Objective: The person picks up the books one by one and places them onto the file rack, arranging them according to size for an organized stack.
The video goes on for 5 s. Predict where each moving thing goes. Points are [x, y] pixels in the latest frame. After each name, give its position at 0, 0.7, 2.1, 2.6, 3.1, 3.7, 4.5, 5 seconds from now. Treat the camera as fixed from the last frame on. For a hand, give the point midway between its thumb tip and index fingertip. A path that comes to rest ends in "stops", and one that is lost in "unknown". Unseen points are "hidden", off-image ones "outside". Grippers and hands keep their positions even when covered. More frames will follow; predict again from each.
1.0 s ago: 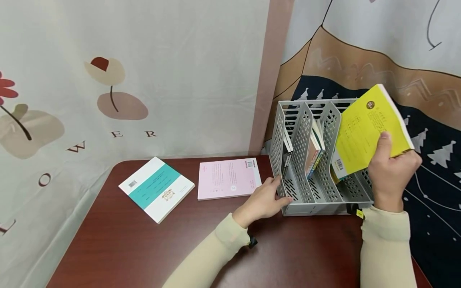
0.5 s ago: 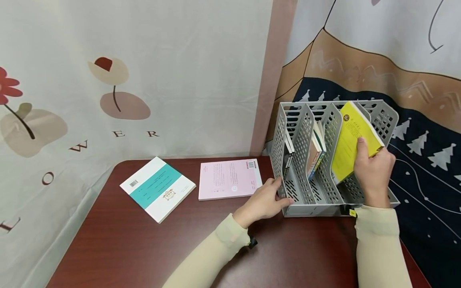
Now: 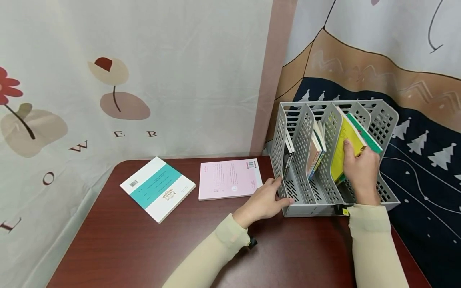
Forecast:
left hand: [281, 188] [281, 187] [277, 187] [247, 183] [215, 173] [197, 169] [194, 167] [198, 164]
right hand: [344, 145] [337, 149] [319, 146] [252, 178] [235, 177] [243, 172] stops

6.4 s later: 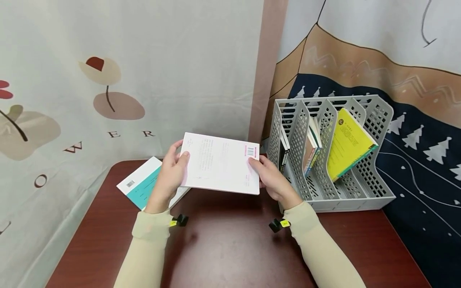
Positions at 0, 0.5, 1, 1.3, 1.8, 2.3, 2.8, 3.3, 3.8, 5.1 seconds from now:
pink book: [220, 163] [227, 165] [228, 164] [223, 169] [227, 188] [225, 180] [228, 158] [225, 157] [229, 163] [242, 172]
left hand: [180, 146] [187, 149] [191, 154] [189, 154] [198, 163] [188, 152] [207, 155] [206, 156] [210, 159] [220, 171]
right hand: [242, 158] [246, 155] [247, 154] [249, 154] [240, 178] [234, 171] [239, 160] [235, 161] [247, 152] [252, 151]

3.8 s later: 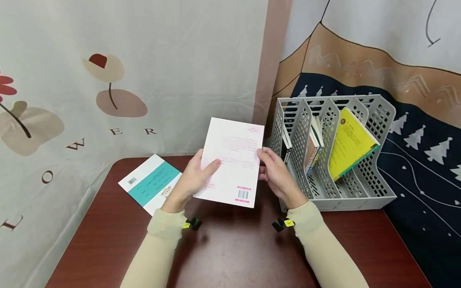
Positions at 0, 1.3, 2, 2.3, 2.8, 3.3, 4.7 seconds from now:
pink book: [230, 162] [244, 171] [265, 166] [286, 163] [334, 163] [368, 162] hidden
left hand: [212, 157] [222, 170] [227, 172] [240, 174] [266, 180] [277, 179] [280, 184]
right hand: [248, 151] [254, 150] [274, 146] [298, 142] [350, 140] [383, 144] unknown

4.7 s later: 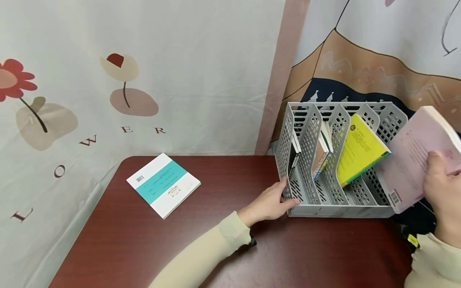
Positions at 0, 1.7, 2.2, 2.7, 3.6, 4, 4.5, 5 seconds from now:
left hand: [287, 187] [288, 187] [287, 188] [281, 188] [223, 183] [184, 171] [141, 165] [145, 169]

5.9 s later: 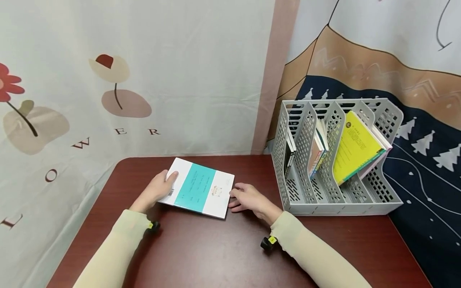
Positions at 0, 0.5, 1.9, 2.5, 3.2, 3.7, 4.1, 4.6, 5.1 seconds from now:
white and teal book: [197, 188] [216, 179] [236, 197] [229, 187] [237, 176] [244, 184] [246, 186] [251, 189] [257, 186]
left hand: [168, 174] [184, 167] [211, 179] [204, 175] [210, 169] [219, 178] [223, 178] [231, 186] [233, 188]
right hand: [226, 190] [238, 176] [251, 168] [253, 165] [255, 159] [255, 161] [255, 161] [257, 162] [263, 159]

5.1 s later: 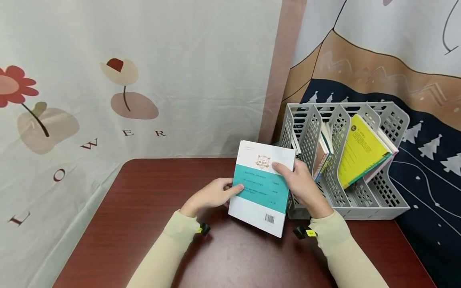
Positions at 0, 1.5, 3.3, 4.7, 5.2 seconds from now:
white and teal book: [261, 188] [383, 178] hidden [387, 149] hidden
left hand: [237, 189] [286, 190] stops
right hand: [267, 161] [406, 153] unknown

